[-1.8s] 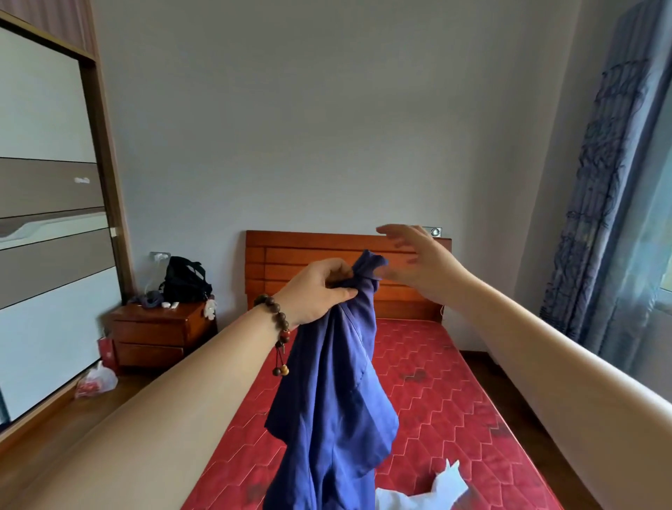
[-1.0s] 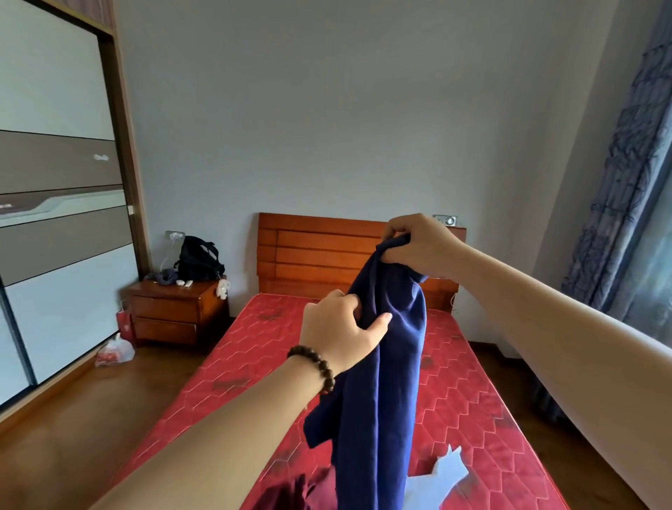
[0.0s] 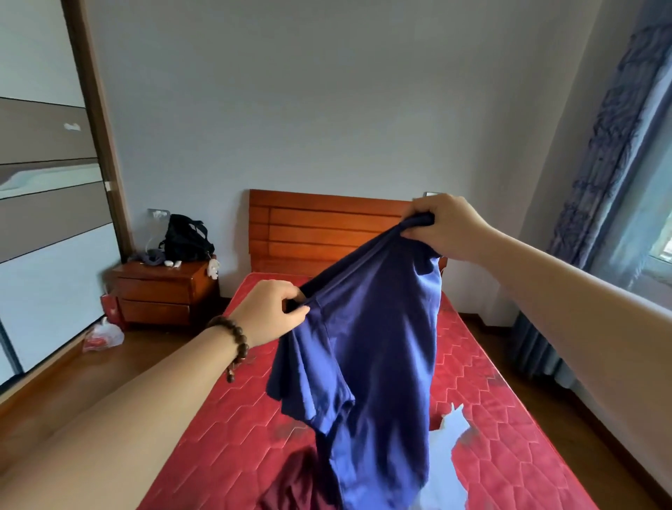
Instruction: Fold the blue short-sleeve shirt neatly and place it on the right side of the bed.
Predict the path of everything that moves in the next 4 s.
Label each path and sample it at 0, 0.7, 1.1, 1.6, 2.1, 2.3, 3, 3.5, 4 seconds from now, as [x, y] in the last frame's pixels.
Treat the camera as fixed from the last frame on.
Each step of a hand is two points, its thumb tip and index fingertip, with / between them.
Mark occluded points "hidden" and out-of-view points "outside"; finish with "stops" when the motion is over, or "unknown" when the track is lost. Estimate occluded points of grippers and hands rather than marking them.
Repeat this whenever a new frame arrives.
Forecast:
blue short-sleeve shirt: [378, 373] [180, 461] outside outside outside outside outside outside outside
left hand: [305, 307]/[308, 309] outside outside outside [78, 460]/[75, 465] [106, 451]/[106, 456] [155, 452]/[146, 451] [174, 446]/[159, 452] [174, 445]/[161, 448]
right hand: [408, 232]/[400, 229] [231, 293]/[225, 287] [109, 497]/[125, 473] [128, 437]/[140, 419] [216, 414]/[218, 408] [229, 417]/[229, 412] [241, 427]/[248, 411] [233, 428]/[246, 426] [232, 429]/[246, 425]

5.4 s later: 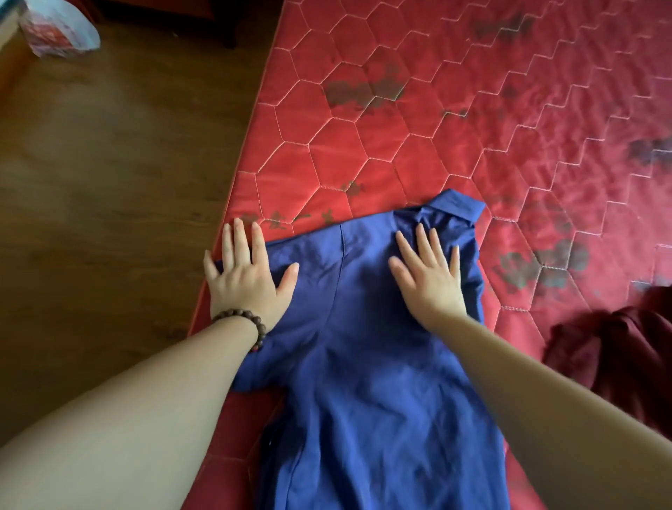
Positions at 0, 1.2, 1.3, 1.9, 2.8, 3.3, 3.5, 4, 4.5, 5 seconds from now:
blue short-sleeve shirt: [378, 394] [378, 394] [378, 394] [378, 394] [378, 394] [378, 394] [378, 394] [397, 428] [395, 478] [395, 478]
left hand: [291, 265]/[254, 229] outside outside outside outside/[340, 487] [364, 474]/[345, 407] [364, 475]/[348, 405] [364, 472]/[346, 404] [360, 472]/[343, 410] [330, 448]/[316, 474]
right hand: [393, 259]/[403, 228] outside outside outside outside/[365, 509] [345, 352]/[336, 314] [262, 294]/[235, 249] [333, 298]/[317, 293] [381, 368]/[351, 347] [384, 353]/[371, 329]

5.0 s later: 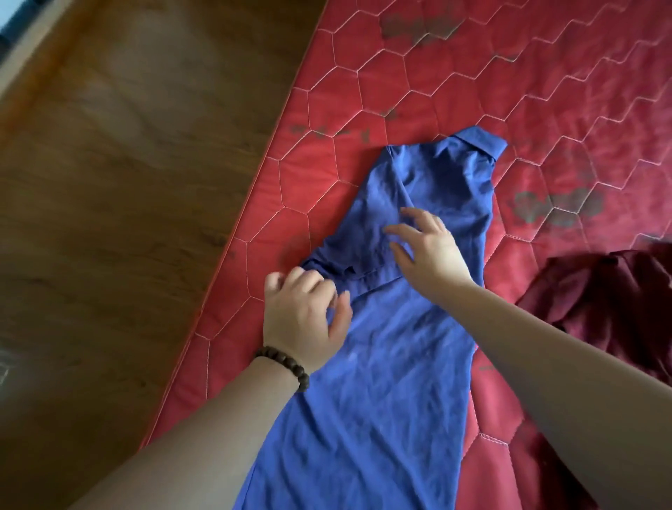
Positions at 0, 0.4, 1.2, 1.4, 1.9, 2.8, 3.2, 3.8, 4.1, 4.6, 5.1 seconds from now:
blue short-sleeve shirt: [383, 342] [389, 328] [380, 330] [380, 330] [380, 330] [380, 330] [380, 330] [382, 302] [379, 314] [356, 390] [363, 376]
left hand: [340, 286]/[327, 305] [360, 296]/[354, 263] [362, 307]/[352, 270] [364, 303]/[359, 257] [362, 345]/[371, 304] outside/[270, 486] [190, 488]/[266, 469] [308, 362]/[302, 366] [288, 413]/[283, 407] [264, 469]/[264, 467] [279, 331]/[290, 329]
right hand: [393, 243]/[386, 226] [408, 207]/[417, 206] [345, 246]/[337, 218] [399, 223]/[402, 195] [394, 353]/[414, 320] outside outside [444, 418]/[435, 419] [433, 460]/[431, 462] outside [473, 383]/[467, 374]

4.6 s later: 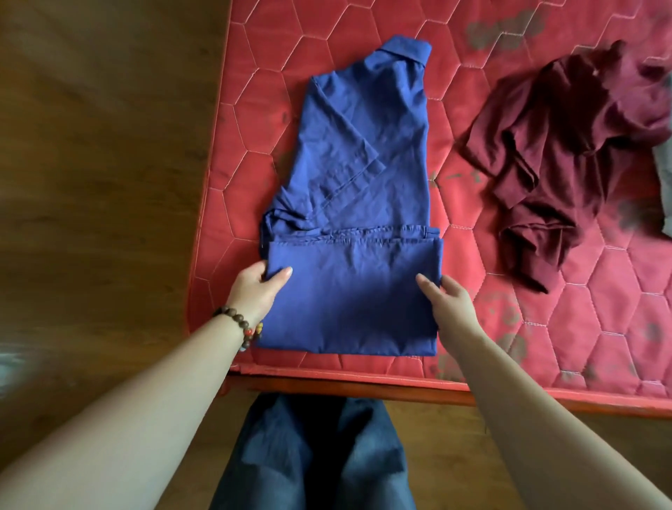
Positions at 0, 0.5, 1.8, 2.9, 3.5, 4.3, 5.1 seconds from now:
blue short-sleeve shirt: [352, 231] [354, 207] [359, 144] [359, 144] [359, 144] [412, 45] [376, 90]
left hand: [289, 269]/[289, 269] [278, 152]/[287, 146] [362, 120]/[357, 83] [329, 223]/[334, 181] [413, 123]/[451, 128] outside [292, 115]/[299, 113]
right hand: [415, 277]/[416, 288] [437, 170]/[431, 161] [374, 86]/[392, 50] [343, 219]/[347, 183] [394, 194]/[427, 185] [482, 28]/[505, 19] [419, 187]/[411, 176]

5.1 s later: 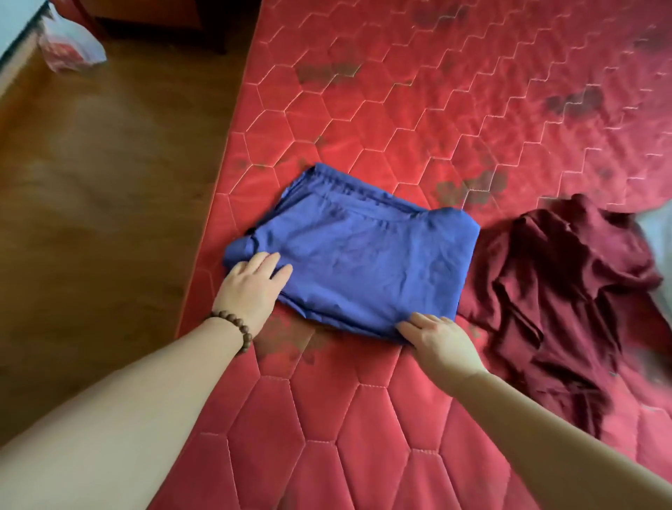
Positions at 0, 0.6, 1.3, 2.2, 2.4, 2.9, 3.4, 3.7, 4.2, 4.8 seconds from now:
blue short-sleeve shirt: [357, 258] [354, 394] [341, 375] [346, 345] [346, 345] [346, 345] [348, 355] [349, 364] stops
left hand: [271, 286]/[279, 276] [248, 364]/[263, 322] [242, 290]/[236, 270] [305, 297]/[285, 258] [320, 351]/[311, 309] [303, 440]/[294, 391] [277, 438]/[268, 461] [280, 454]/[270, 471] [330, 480]/[323, 422] [257, 413]/[297, 392]
right hand: [414, 348]/[404, 336] outside/[317, 447] [347, 290]/[353, 247] [356, 288]/[362, 258] [337, 345]/[334, 312] [389, 399]/[392, 357] [438, 400]/[458, 410] [437, 409]/[457, 415] [371, 460]/[369, 408] [467, 397]/[403, 374]

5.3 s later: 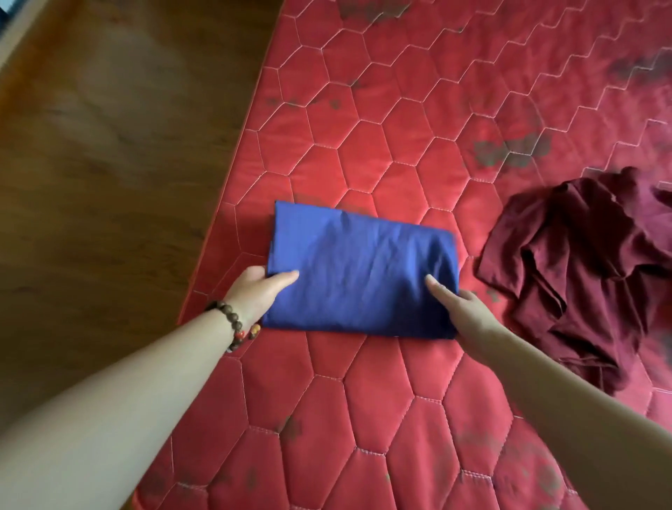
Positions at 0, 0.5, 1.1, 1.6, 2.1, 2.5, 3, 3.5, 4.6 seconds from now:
blue short-sleeve shirt: [362, 273] [364, 286] [358, 287] [358, 291] [378, 364] [603, 477] outside outside outside
left hand: [296, 270]/[297, 280] [280, 271]/[270, 289] [334, 281]/[333, 243] [313, 288]/[305, 253] [334, 355]/[324, 314] [562, 463]/[543, 388] outside outside [606, 428]/[592, 352]
right hand: [422, 280]/[417, 290] [433, 296]/[444, 304] [363, 280]/[374, 244] [395, 292]/[415, 260] [427, 369]/[448, 337] outside outside outside outside

